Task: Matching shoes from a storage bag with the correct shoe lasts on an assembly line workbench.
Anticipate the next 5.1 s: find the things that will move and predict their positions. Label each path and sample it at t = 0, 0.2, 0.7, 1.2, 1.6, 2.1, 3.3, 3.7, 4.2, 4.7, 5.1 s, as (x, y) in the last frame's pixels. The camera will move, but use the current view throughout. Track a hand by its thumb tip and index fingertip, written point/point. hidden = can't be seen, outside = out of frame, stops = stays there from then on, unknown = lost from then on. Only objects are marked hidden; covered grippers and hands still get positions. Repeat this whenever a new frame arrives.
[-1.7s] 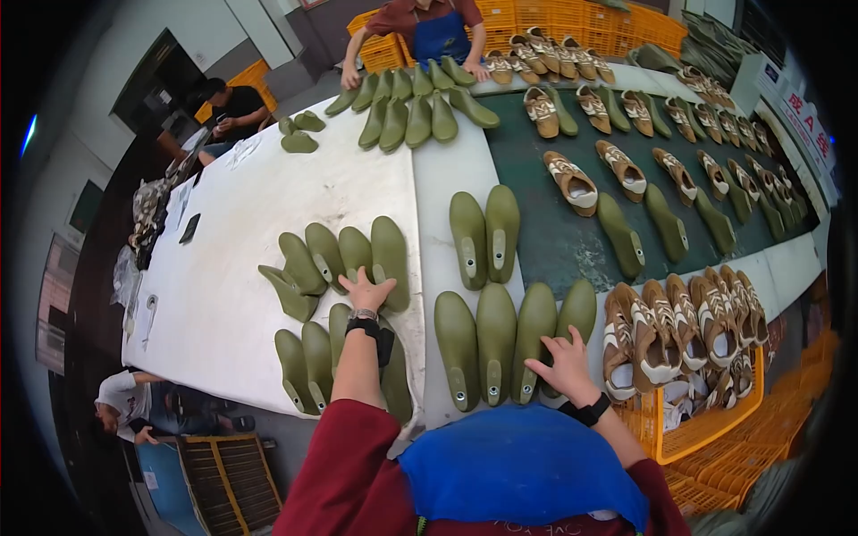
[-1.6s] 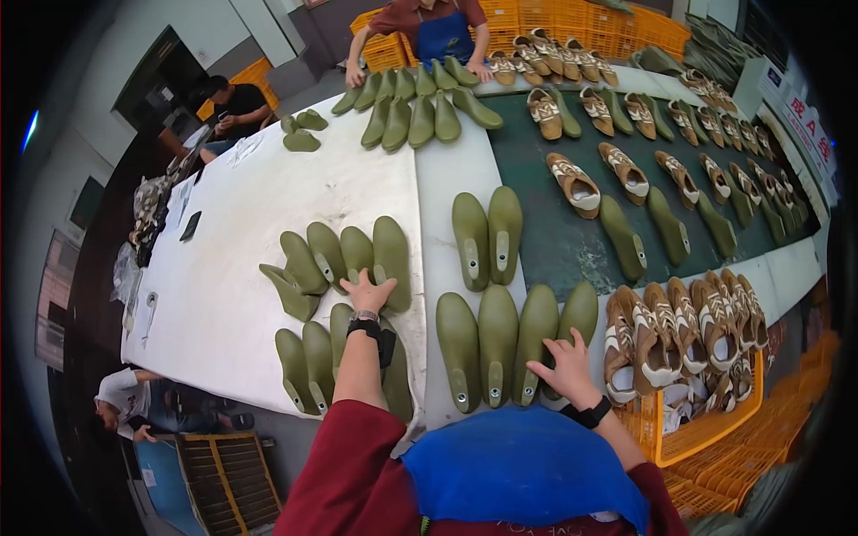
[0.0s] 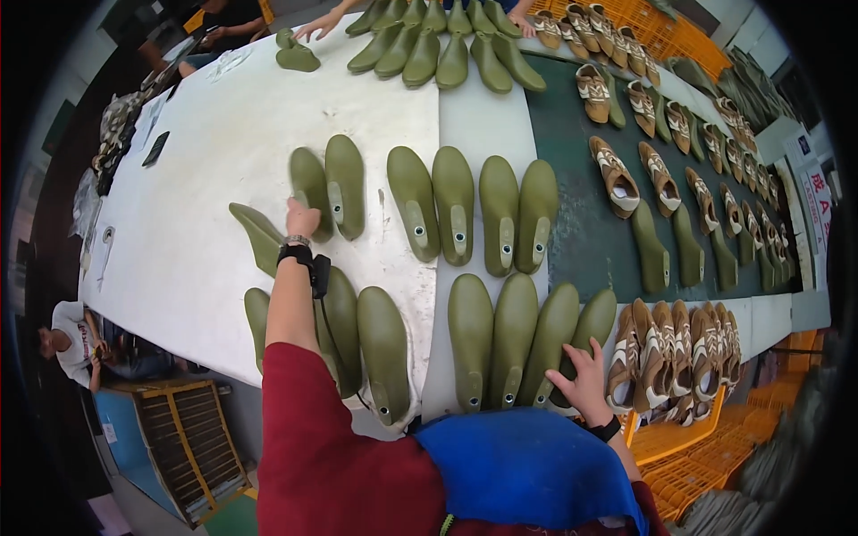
green shoe last: (538, 214) (538, 214) (538, 214) (538, 214) (538, 214) (547, 208) (577, 226) stops
green shoe last: (345, 185) (385, 178) stops
green shoe last: (310, 190) (352, 192) stops
green shoe last: (260, 239) (260, 239) (262, 242) (315, 192) (322, 201) stops
brown sneaker with white stripes: (650, 354) (650, 354) (650, 354) (650, 354) (650, 354) (650, 354) (650, 354) (650, 354) (650, 354) (639, 350) (603, 375)
left hand: (311, 213)/(291, 203) (354, 219)/(331, 205) (279, 233)/(245, 238) (321, 212)/(319, 188) (445, 299)/(438, 261) (514, 368)/(510, 345) (506, 359)/(488, 337) (479, 372)/(461, 354) (466, 365)/(453, 339) (452, 355)/(443, 335) (454, 359)/(445, 340)
right hand: (550, 375)/(569, 350) (548, 375)/(568, 349) (549, 378)/(567, 351) (545, 374)/(566, 348) (550, 372)/(559, 345) (518, 231)/(526, 213) (562, 355)/(574, 328) (530, 381)/(533, 352) (564, 383)/(570, 356) (631, 399)/(644, 385) (614, 415)/(616, 397)

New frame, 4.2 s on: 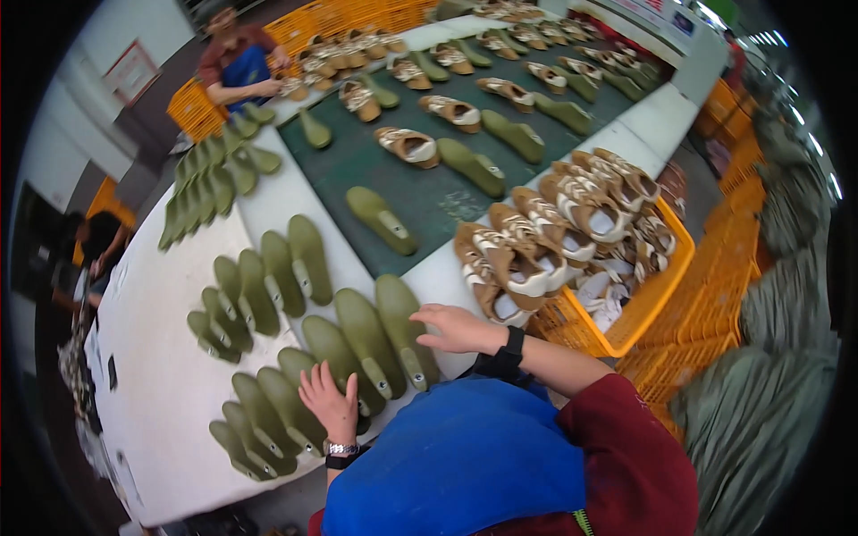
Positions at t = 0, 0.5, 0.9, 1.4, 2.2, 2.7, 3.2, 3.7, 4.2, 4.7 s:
brown sneaker with white stripes: (511, 260) (497, 259) (457, 307) (468, 294) (333, 196) (336, 190) (364, 181) stops
brown sneaker with white stripes: (484, 281) (484, 281) (484, 281) (484, 281) (484, 281) (484, 281) (490, 270) (469, 273) stops
left hand: (351, 378)/(324, 365) (336, 377)/(321, 367) (340, 379)/(323, 370) (348, 378)/(329, 371) (356, 382)/(333, 372) (354, 387)/(333, 377) (333, 381)/(318, 371) (348, 371)/(327, 361) (338, 370)/(319, 365) (329, 373)/(313, 366)
right hand: (424, 339)/(415, 315) (515, 304)/(519, 282) (482, 332)/(480, 316) (487, 299)/(483, 289) (340, 206)/(340, 196) (361, 215)/(346, 213) (508, 323)/(494, 312) (485, 332)/(487, 318) (479, 336)/(484, 319) (473, 335)/(476, 317)

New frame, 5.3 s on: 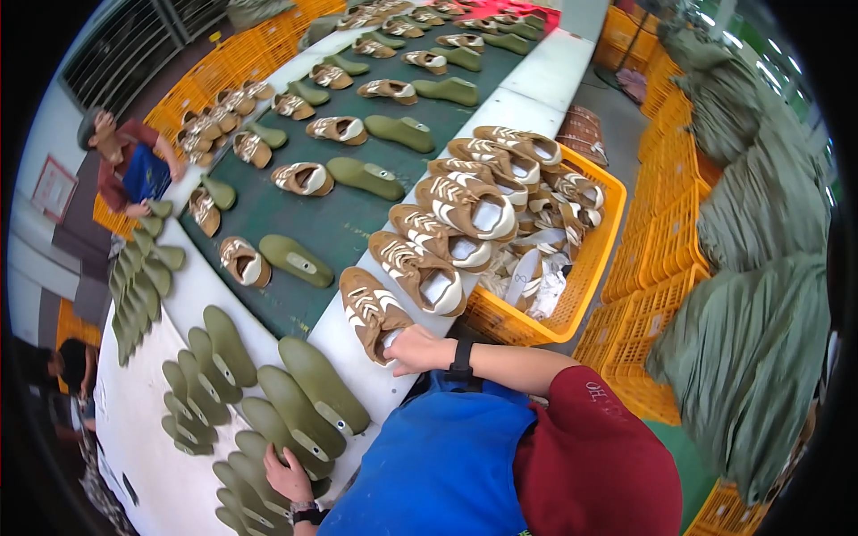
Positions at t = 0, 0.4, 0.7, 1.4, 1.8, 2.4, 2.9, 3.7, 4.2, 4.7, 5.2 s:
brown sneaker with white stripes: (375, 316) (360, 321) (331, 305) (364, 340) (364, 340) (364, 340) (361, 338) (357, 344) (355, 343) (355, 346) (320, 353)
left hand: (285, 451)/(271, 446) (289, 449)/(274, 444) (295, 445)/(278, 442) (299, 442)/(279, 439) (297, 443)/(278, 438) (289, 446)/(271, 441) (296, 446)/(277, 442) stops
right hand: (401, 376)/(398, 360) (387, 353)/(384, 339) (371, 335)/(373, 331) unknown

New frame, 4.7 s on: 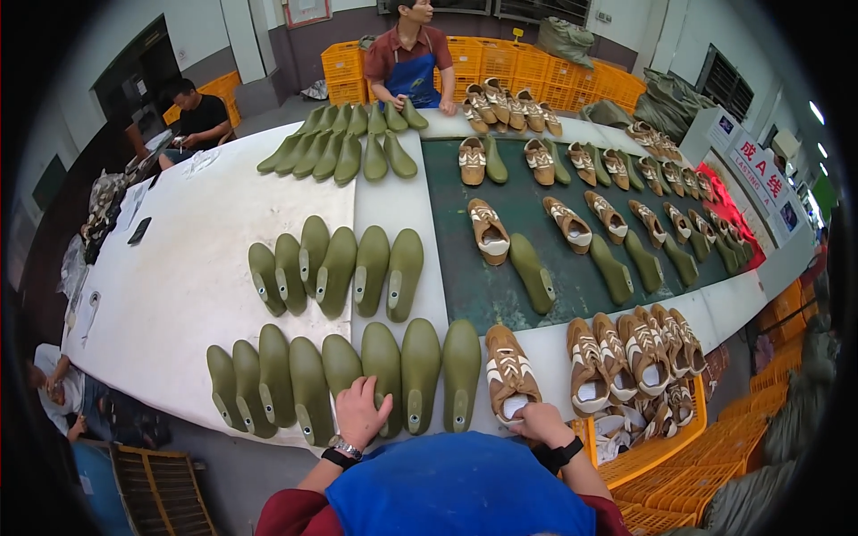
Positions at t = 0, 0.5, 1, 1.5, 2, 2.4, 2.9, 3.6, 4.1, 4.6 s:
green shoe last: (460, 375) (460, 375) (460, 375) (460, 375) (460, 375) (454, 335) (463, 288) (474, 286) (488, 286) (488, 286)
brown sneaker with white stripes: (511, 377) (513, 364) (506, 367) (508, 365) (510, 366) (510, 366) (510, 366) (510, 366) (539, 379) (505, 401)
left hand: (388, 398)/(372, 379) (384, 399)/(370, 380) (387, 398)/(371, 381) (385, 398)/(370, 380) (383, 397)/(369, 379) (385, 398)/(369, 379) (385, 401)/(370, 382) (386, 397)/(372, 379) (390, 399)/(376, 377) (372, 383)/(360, 365)
right hand: (511, 429)/(516, 419) (509, 410)/(517, 400) (507, 421)/(515, 410) (506, 420)/(514, 410) (484, 410)/(487, 381) (447, 382)/(447, 376) (462, 317)/(461, 317) (484, 321)/(475, 304) (500, 425)/(509, 415) (489, 382)/(471, 384)

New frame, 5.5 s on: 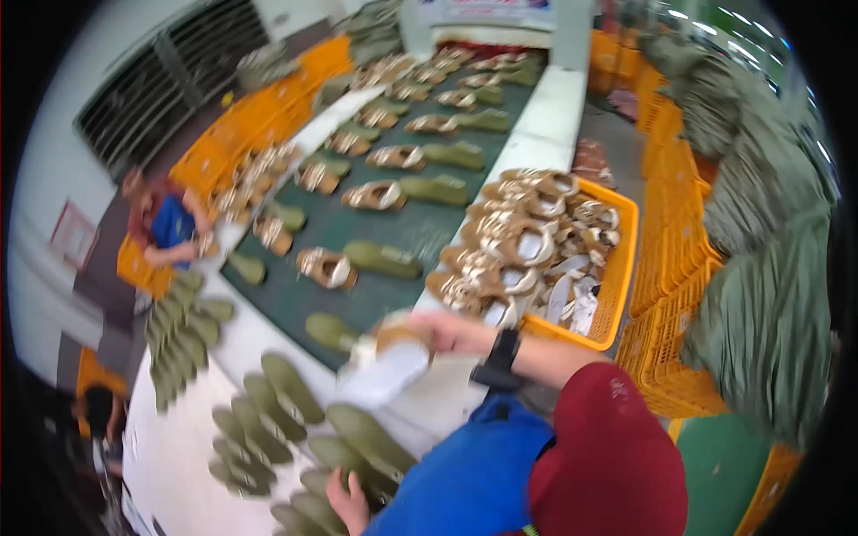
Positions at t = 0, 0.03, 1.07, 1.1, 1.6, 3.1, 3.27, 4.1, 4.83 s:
green shoe last: (335, 335) (335, 335) (335, 335) (335, 335) (327, 336) (353, 320) stops
brown sneaker with white stripes: (382, 362) (387, 340) (273, 319) (277, 321) (292, 309) stops
left hand: (355, 475)/(338, 466) (359, 478)/(342, 470) (383, 488)/(360, 489) (383, 487)/(360, 489) (382, 488)/(360, 490) (353, 481)/(342, 491) (352, 484)/(342, 491) (353, 497)/(342, 498) (356, 498)/(347, 499)
right hand: (410, 313)/(390, 326) (414, 296)/(393, 307) (281, 332)/(282, 320) (286, 334)/(287, 323) (328, 337)/(316, 331) (496, 287)/(492, 272) (497, 288)/(492, 272) (494, 299)/(490, 281) (498, 302)/(493, 283)

